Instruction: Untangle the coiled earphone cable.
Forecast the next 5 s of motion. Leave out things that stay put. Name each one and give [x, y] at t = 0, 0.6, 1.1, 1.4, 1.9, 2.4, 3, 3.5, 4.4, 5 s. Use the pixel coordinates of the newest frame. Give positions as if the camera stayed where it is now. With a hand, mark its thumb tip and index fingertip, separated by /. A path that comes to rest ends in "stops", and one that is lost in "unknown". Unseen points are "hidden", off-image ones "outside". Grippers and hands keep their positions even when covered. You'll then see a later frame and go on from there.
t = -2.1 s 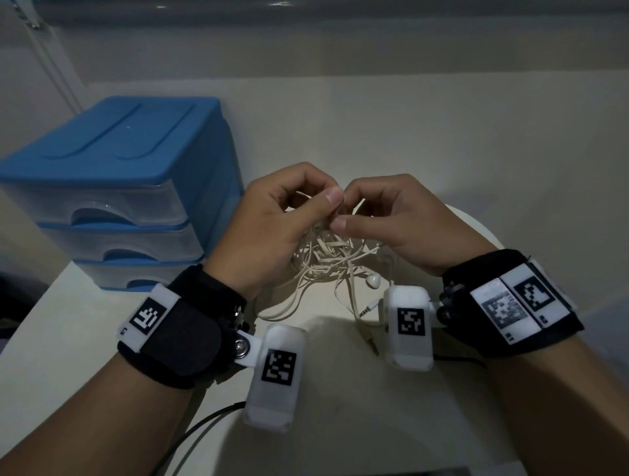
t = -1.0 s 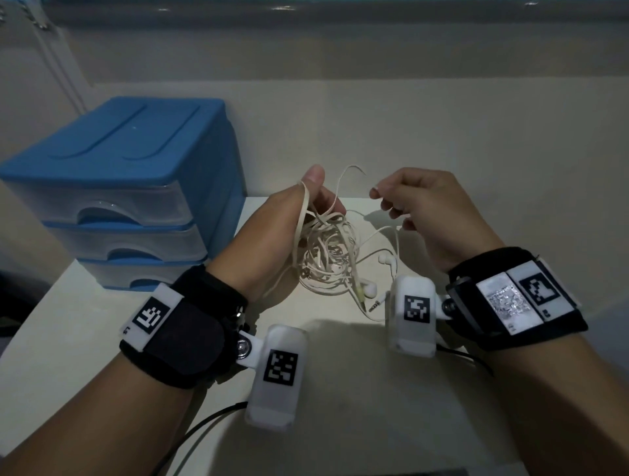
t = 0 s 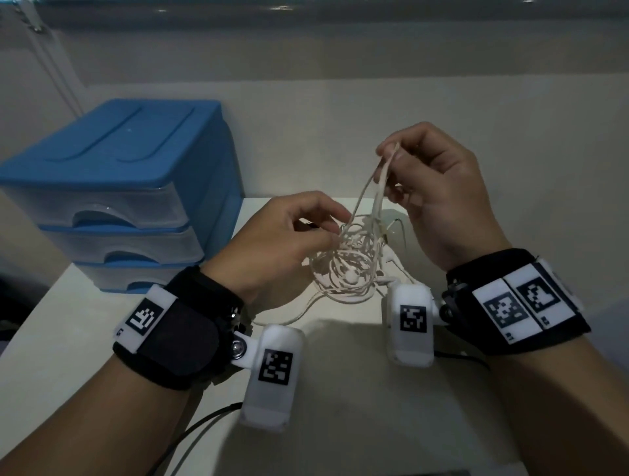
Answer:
white round-cord earphones: [352, 260] [358, 255] [328, 246] [316, 243] [317, 242] [322, 245] [328, 249] [322, 251] [336, 236] [331, 212]
cream flat-cord earphones: [366, 240] [377, 226] [356, 229] [344, 231] [344, 251] [349, 245] [345, 259] [340, 261] [348, 257] [356, 246]
left hand: [331, 239]/[347, 222] [339, 221]/[350, 221] [314, 183]/[333, 202] [306, 180]/[323, 197] [297, 170]/[312, 186] [325, 194]/[329, 195] [313, 197]/[315, 205] [313, 198]/[315, 199] [344, 246]/[340, 178] [347, 223]/[338, 185]
right hand: [384, 154]/[383, 156] [418, 127]/[414, 127] [408, 142]/[404, 128] [388, 163]/[383, 146] [405, 175]/[394, 192] [394, 154]/[389, 166] [398, 162]/[406, 136] [333, 250]/[340, 236] [350, 223]/[350, 235] [352, 198]/[348, 209]

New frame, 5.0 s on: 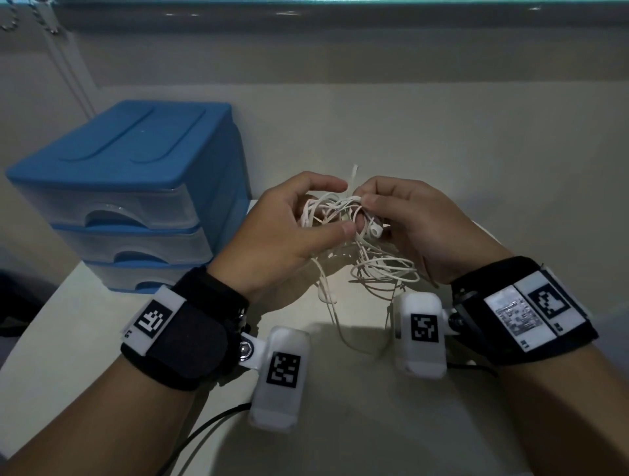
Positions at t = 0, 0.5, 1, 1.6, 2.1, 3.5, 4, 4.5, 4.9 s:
white round-cord earphones: [339, 216] [330, 215] [323, 215] [332, 221] [346, 230] [331, 254] [329, 249] [318, 241] [323, 243]
cream flat-cord earphones: [364, 250] [360, 247] [355, 251] [356, 240] [366, 238] [373, 235] [375, 242] [367, 242] [367, 239]
left hand: [355, 227]/[347, 189] [333, 213]/[333, 220] [329, 213]/[336, 220] [327, 198]/[331, 217] [341, 219]/[348, 186] [340, 206]/[330, 228] [332, 188]/[329, 209] [309, 190]/[315, 184] [318, 196]/[324, 191]
right hand: [360, 202]/[356, 213] [362, 200]/[364, 188] [338, 233]/[350, 214] [358, 203]/[359, 208] [367, 183]/[366, 188] [460, 121]/[453, 139] [435, 132]/[449, 162] [398, 215]/[375, 177] [358, 207]/[355, 205]

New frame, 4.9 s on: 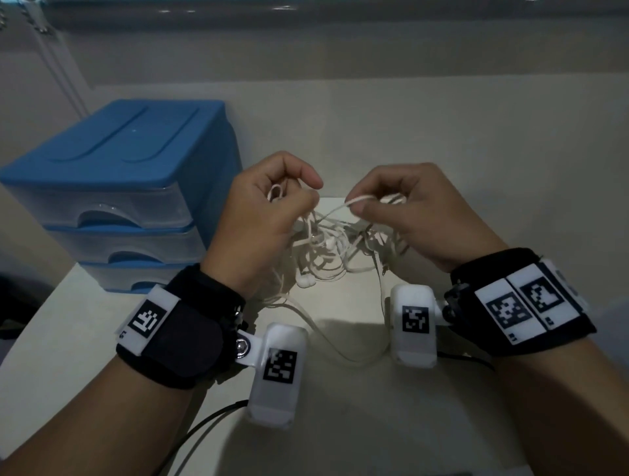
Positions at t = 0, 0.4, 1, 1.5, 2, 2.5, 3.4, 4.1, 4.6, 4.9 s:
white round-cord earphones: [319, 240] [315, 255] [310, 237] [317, 230] [311, 220] [316, 236] [327, 241] stops
cream flat-cord earphones: [364, 236] [379, 230] [378, 240] [373, 244] [346, 256] [387, 232] [390, 233] [380, 230] [388, 231] [389, 239]
left hand: [313, 193]/[319, 188] [325, 200]/[319, 216] [297, 193]/[310, 185] [289, 209]/[308, 162] [295, 206]/[311, 146] [317, 215]/[332, 189] [339, 222]/[338, 226] [331, 203]/[329, 214] [326, 205]/[334, 202] [329, 199]/[335, 202]
right hand: [354, 204]/[351, 202] [472, 89]/[438, 122] [421, 177]/[448, 103] [401, 156]/[389, 142] [338, 221]/[338, 225] [391, 182]/[383, 184] [371, 180]/[365, 134] [369, 158]/[368, 157] [404, 147]/[400, 141] [388, 157]/[391, 113]

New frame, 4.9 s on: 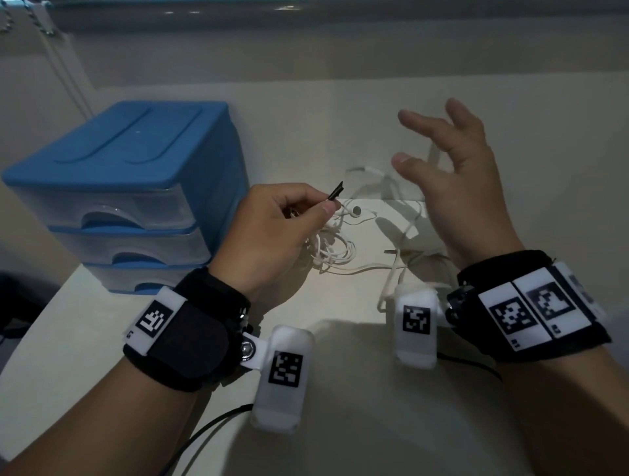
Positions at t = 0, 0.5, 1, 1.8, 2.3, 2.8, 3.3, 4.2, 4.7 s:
white round-cord earphones: [328, 243] [329, 251] [334, 223] [318, 231] [318, 227] [338, 223] [328, 232] [326, 242] [335, 226]
cream flat-cord earphones: [393, 240] [383, 252] [386, 237] [371, 262] [366, 252] [373, 248] [365, 260] [366, 262] [371, 251]
left hand: [333, 201]/[338, 203] [338, 206]/[343, 213] [331, 194]/[341, 198] [329, 195]/[337, 198] [315, 210]/[317, 204] [316, 214]/[319, 209] [325, 207]/[324, 203] [332, 195]/[330, 224] [341, 223]/[344, 219]
right hand: [392, 158]/[396, 113] [349, 203]/[344, 204] [376, 164]/[369, 167] [332, 198]/[326, 193] [381, 161]/[382, 172] [450, 123]/[445, 135] [380, 178]/[367, 137] [347, 206]/[366, 236] [401, 132]/[391, 159]

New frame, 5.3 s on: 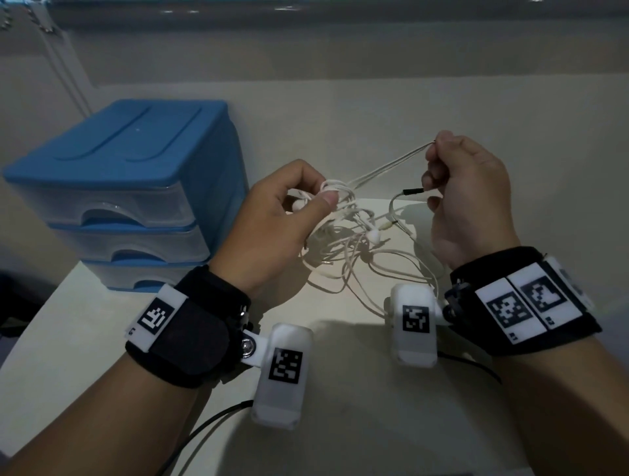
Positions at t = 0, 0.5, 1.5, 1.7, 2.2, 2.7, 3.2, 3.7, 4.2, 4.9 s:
white round-cord earphones: [332, 216] [332, 221] [355, 225] [347, 230] [347, 228] [342, 224] [334, 225] [332, 226] [327, 229] [307, 217]
cream flat-cord earphones: [378, 240] [366, 251] [377, 252] [375, 257] [381, 258] [384, 258] [383, 247] [380, 251] [372, 262] [377, 242]
left hand: [334, 191]/[326, 201] [336, 199]/[320, 199] [349, 224]/[331, 218] [349, 225]/[340, 218] [338, 216]/[342, 211] [358, 225]/[354, 211] [339, 211]/[341, 209] [336, 214]/[337, 200] [337, 224]/[355, 182] [306, 204]/[316, 189]
right hand: [441, 139]/[433, 157] [381, 155]/[404, 166] [388, 174]/[391, 187] [372, 182]/[375, 196] [380, 162]/[376, 182] [387, 164]/[382, 184] [401, 151]/[397, 171] [374, 170]/[364, 180] [345, 187]/[346, 186] [398, 153]/[402, 173]

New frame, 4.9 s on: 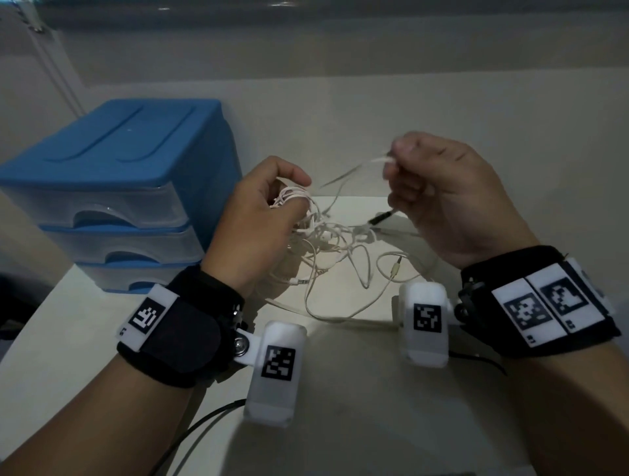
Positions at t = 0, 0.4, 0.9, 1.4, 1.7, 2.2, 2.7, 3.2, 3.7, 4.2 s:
white round-cord earphones: [303, 216] [303, 218] [309, 221] [307, 225] [299, 217] [298, 204] [287, 181] [255, 172] [285, 139] [270, 64]
cream flat-cord earphones: [374, 240] [377, 226] [377, 227] [367, 223] [373, 249] [354, 284] [335, 265] [330, 240] [351, 247] [351, 247]
left hand: [302, 202]/[311, 187] [306, 209]/[319, 194] [308, 217]/[322, 199] [301, 211]/[320, 213] [296, 201]/[312, 218] [289, 189]/[307, 197] [271, 164]/[296, 170] [225, 146]/[263, 152] [262, 115]/[291, 113] [243, 41]/[260, 10]
right hand: [393, 150]/[397, 171] [426, 116]/[424, 140] [426, 113]/[421, 139] [400, 87]/[386, 119] [380, 177]/[389, 205] [366, 269]/[369, 263] [382, 292]/[392, 287] [384, 233]/[394, 235] [375, 233]/[350, 189] [336, 136]/[334, 134]

